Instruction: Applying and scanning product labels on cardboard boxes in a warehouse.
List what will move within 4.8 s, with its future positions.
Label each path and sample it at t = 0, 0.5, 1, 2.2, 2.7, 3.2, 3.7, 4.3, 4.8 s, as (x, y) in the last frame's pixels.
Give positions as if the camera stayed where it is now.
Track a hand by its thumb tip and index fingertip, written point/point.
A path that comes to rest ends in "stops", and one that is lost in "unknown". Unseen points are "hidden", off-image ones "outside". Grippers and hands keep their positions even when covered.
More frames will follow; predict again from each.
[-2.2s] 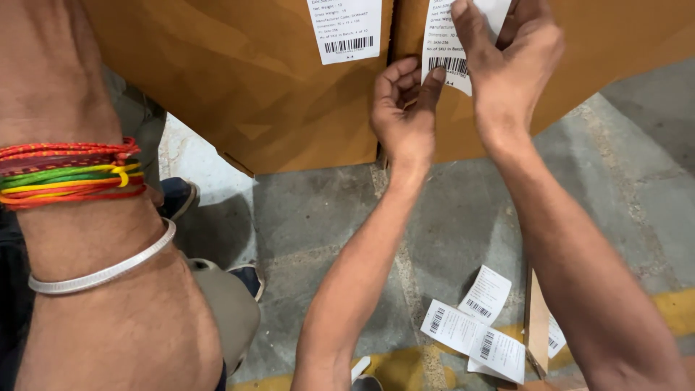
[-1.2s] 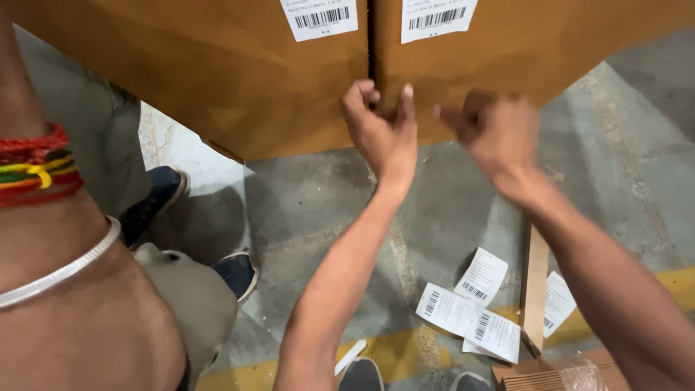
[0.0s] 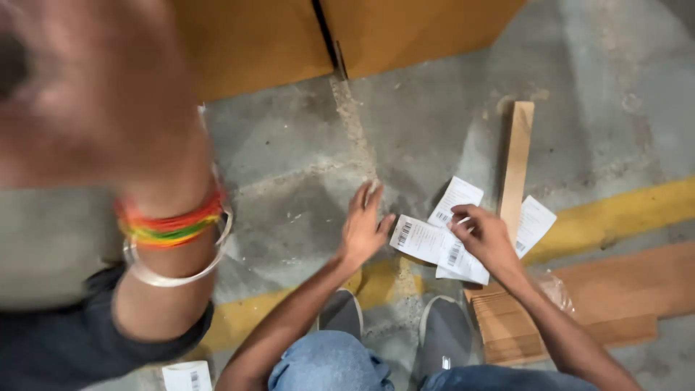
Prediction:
white barcode label: outside outside outside outside outside outside outside outside (270, 80)
left hand: (394, 212)/(380, 180) (386, 199)/(386, 190) (400, 307)/(399, 295) (383, 294)/(382, 280) (393, 297)/(392, 283) (393, 296)/(392, 285) (387, 267)/(388, 257) outside outside
right hand: (453, 215)/(458, 204) (423, 208)/(422, 201) (460, 267)/(457, 260) (464, 267)/(461, 259) (461, 255)/(458, 247) outside outside outside (334, 164)/(339, 151)

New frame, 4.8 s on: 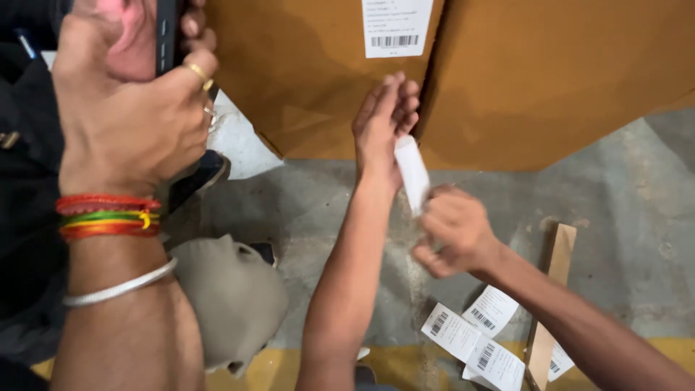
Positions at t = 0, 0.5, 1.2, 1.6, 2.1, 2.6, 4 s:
white barcode label: (413, 174) (384, 215) (412, 246) (407, 210) (468, 250) (475, 284) hidden
white barcode label: (395, 26) (395, 26) (405, 59) (409, 73) (451, 243) (460, 279) hidden
left hand: (388, 83)/(406, 75) (344, 170)/(359, 178) (386, 201)/(395, 204) (361, 192)/(380, 178) (441, 221)/(454, 215) (532, 279)/(549, 267) outside
right hand: (424, 242)/(434, 232) (423, 115)/(399, 95) unknown

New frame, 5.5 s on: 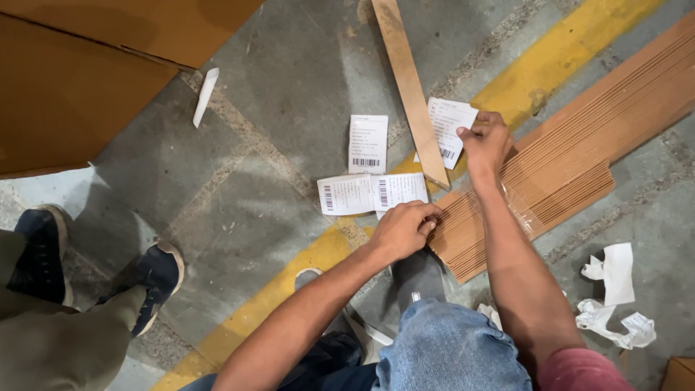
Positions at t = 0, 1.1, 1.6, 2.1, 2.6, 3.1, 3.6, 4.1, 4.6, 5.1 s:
white barcode label: (448, 130) (400, 122) (393, 126) (391, 125) (389, 126) (410, 162) (498, 144) (512, 164) (507, 125) (498, 130)
left hand: (433, 224)/(441, 213) (388, 98)/(369, 61) (380, 98)/(362, 62) (376, 98)/(360, 64) (376, 98)/(359, 64) (384, 123)/(336, 75) (440, 186)/(444, 164) (442, 194)/(437, 176) (429, 174)/(434, 162) (431, 179)/(430, 164)
right hand: (460, 130)/(477, 115) (465, 172)/(459, 151) (455, 176)/(449, 154) (456, 170)/(451, 156) (453, 173)/(447, 157) (454, 171)/(449, 159) (452, 169)/(453, 158) (444, 178)/(444, 169) (445, 173)/(445, 166) (442, 169)/(441, 159)

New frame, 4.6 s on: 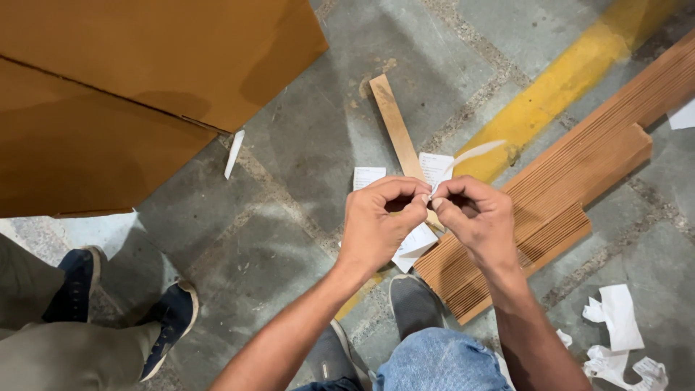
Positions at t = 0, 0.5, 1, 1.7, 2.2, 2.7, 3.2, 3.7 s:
white barcode label: (470, 155) (467, 160) (455, 158) (469, 158) (457, 167) (462, 171) (460, 169) (452, 164)
left hand: (423, 199)/(426, 191) (424, 202)/(423, 192) (429, 202)/(430, 195) (435, 210)/(430, 194) (436, 208)/(429, 194) (441, 213)/(434, 203) stops

